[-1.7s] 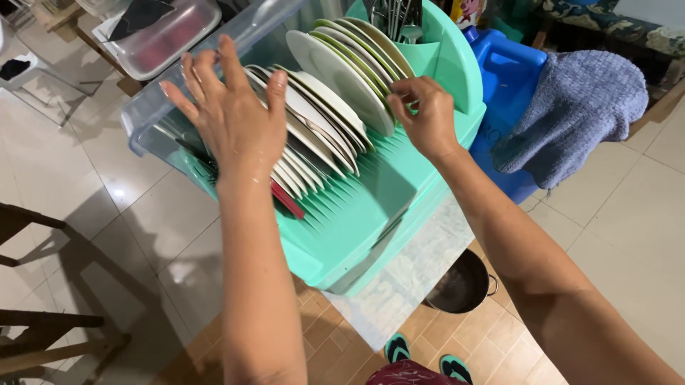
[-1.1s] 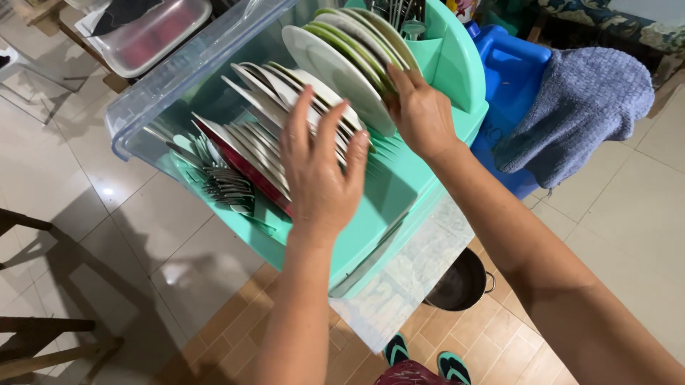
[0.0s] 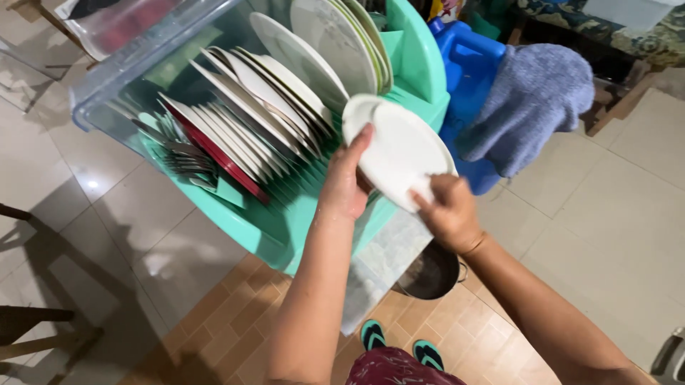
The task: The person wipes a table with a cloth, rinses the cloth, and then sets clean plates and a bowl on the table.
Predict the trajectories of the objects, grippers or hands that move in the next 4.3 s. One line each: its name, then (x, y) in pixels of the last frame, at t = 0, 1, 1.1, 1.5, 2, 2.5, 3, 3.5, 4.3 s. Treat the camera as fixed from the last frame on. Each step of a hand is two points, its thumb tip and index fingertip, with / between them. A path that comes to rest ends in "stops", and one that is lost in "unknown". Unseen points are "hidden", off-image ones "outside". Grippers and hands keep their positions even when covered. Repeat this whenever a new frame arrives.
pineapple-print plate with white underside: (298, 91) (282, 74) (289, 77) (367, 115) (330, 107) (340, 133) (391, 220) (349, 322) (85, 301)
white plate with chipped rim: (405, 155) (200, 183) (204, 184) (202, 171) (184, 158) (162, 169) (188, 209) (149, 324) outside
large white plate: (362, 115) hidden hidden hidden hidden hidden (196, 211) hidden hidden
clear dish rack lid: (155, 59) (155, 59) (155, 59) (155, 59) (158, 36) (178, 41) (316, 101) (327, 154) hidden
left hand: (364, 135)/(376, 126) (147, 267)/(139, 226) (153, 267)/(154, 228) (151, 253)/(159, 214) (132, 238)/(141, 204) (116, 254)/(122, 221) (148, 303)/(147, 260) outside outside
right hand: (427, 201)/(415, 185) (310, 109)/(314, 72) (317, 112)/(316, 75) (375, 95)/(358, 61) (283, 89)/(269, 39) (303, 109)/(255, 27) (369, 204)/(345, 146) (329, 312)/(290, 277) (70, 299)/(54, 289)

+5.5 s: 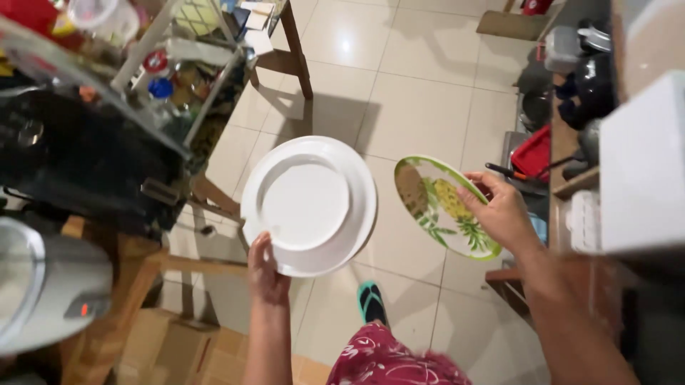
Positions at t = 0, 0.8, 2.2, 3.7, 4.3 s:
pineapple-print plate with white underside: (446, 207) outside outside outside outside
white plate with chipped rim: (308, 206) outside outside outside outside
large white plate: (311, 209) hidden outside outside outside
left hand: (261, 239)/(265, 235) (322, 14)/(322, 16) outside outside outside
right hand: (459, 193)/(462, 181) outside outside outside outside

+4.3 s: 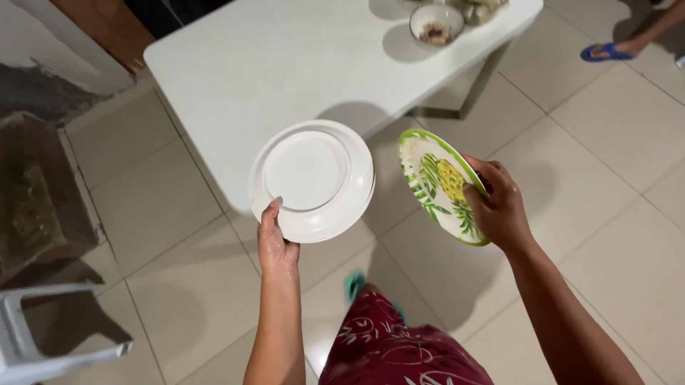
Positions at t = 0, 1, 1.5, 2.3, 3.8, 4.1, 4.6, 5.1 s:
pineapple-print plate with white underside: (444, 187) outside outside outside outside stops
white plate with chipped rim: (311, 181) (341, 55) (341, 38) (341, 38) (341, 38) (340, 37) (335, 34) outside
large white plate: (315, 183) (340, 74) (340, 60) stops
bowl of dark meat: hidden outside outside (413, 22) hidden hidden hidden hidden
left hand: (274, 205)/(276, 196) (324, 75)/(310, 84) (343, 49)/(337, 56) (342, 45)/(338, 45) (307, 38)/(305, 44) (313, 74)/(304, 84) (312, 74)/(295, 81) outside
right hand: (466, 189)/(459, 161) outside outside outside (367, 10)/(367, 20) (371, 60)/(372, 68) (361, 57)/(361, 62) outside

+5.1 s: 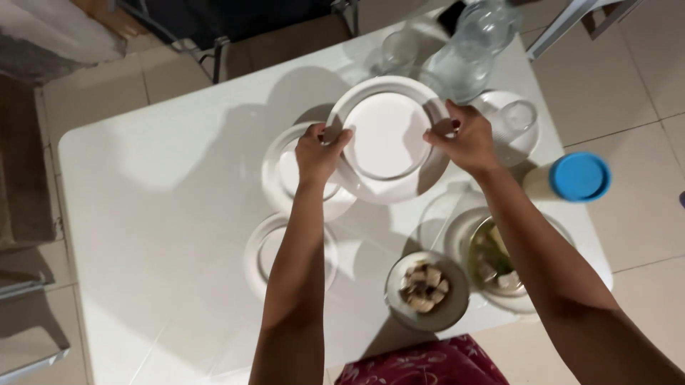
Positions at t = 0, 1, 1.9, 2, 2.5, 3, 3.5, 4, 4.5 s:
white plate with chipped rim: (387, 139) (413, 117) stops
large white plate: (287, 257) (287, 257) (287, 261) (286, 268) (291, 289) (290, 287) (294, 288) (456, 276) (521, 260)
small bowl of pork chunks: (426, 291) (426, 291) (422, 282) (415, 268) (402, 236) (395, 231) (389, 231) stops
left hand: (349, 134)/(326, 129) (376, 113)/(346, 110) (283, 284)/(245, 285) (279, 288)/(242, 287) (278, 305)/(244, 299) (272, 300)/(246, 293) (265, 301)/(253, 290) (409, 265)/(394, 232) (480, 252)/(450, 226)
right hand: (424, 136)/(445, 103) (441, 117)/(462, 95) (425, 251)/(409, 240) (425, 234)/(415, 225) (428, 211)/(426, 203) (421, 230)/(440, 208) (445, 247)/(457, 227) (530, 272)/(522, 252) (553, 272)/(577, 240)

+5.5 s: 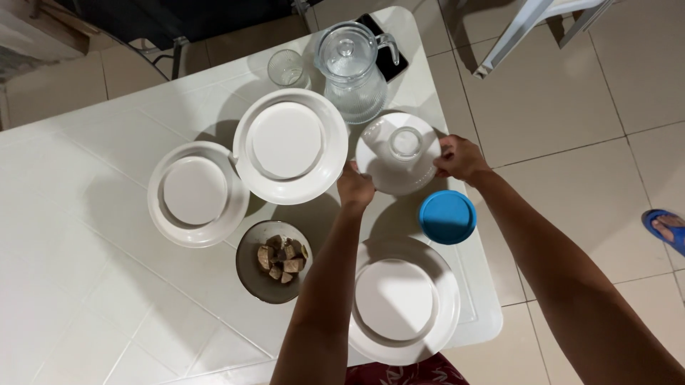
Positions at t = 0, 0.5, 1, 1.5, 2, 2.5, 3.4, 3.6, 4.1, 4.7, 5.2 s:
large white plate: (397, 301) (397, 301) (397, 301) (397, 301) (397, 301) (396, 300) (368, 250) (371, 249) (378, 245) (377, 243) (369, 255)
small white plate: (398, 154) (409, 153) (309, 237) (279, 261) (265, 269) stops
clear drinking glass: (404, 144) (415, 141) (312, 228) (279, 257) (261, 268) stops
jar with blue lid: (445, 216) (445, 216) (445, 216) (445, 216) (426, 218) (440, 218) (440, 218) (420, 181) (385, 139) stops
left hand: (365, 173)/(356, 164) (373, 183)/(365, 171) (282, 271)/(270, 257) (262, 290)/(250, 281) (224, 288)/(212, 278) (379, 287)/(347, 233) (341, 238)/(321, 204) (341, 238)/(322, 203) (354, 230)/(342, 196) (345, 223)/(325, 202) (251, 325)/(229, 298)
right hand: (435, 162)/(439, 145) (460, 155)/(462, 135) (364, 228)/(365, 208) (321, 254)/(321, 238) (401, 225)/(415, 199) (426, 331)/(438, 293) (417, 234)/(476, 205) (401, 199)/(443, 150) (376, 169)/(421, 114) (404, 258)/(409, 249) (410, 271)/(436, 224)

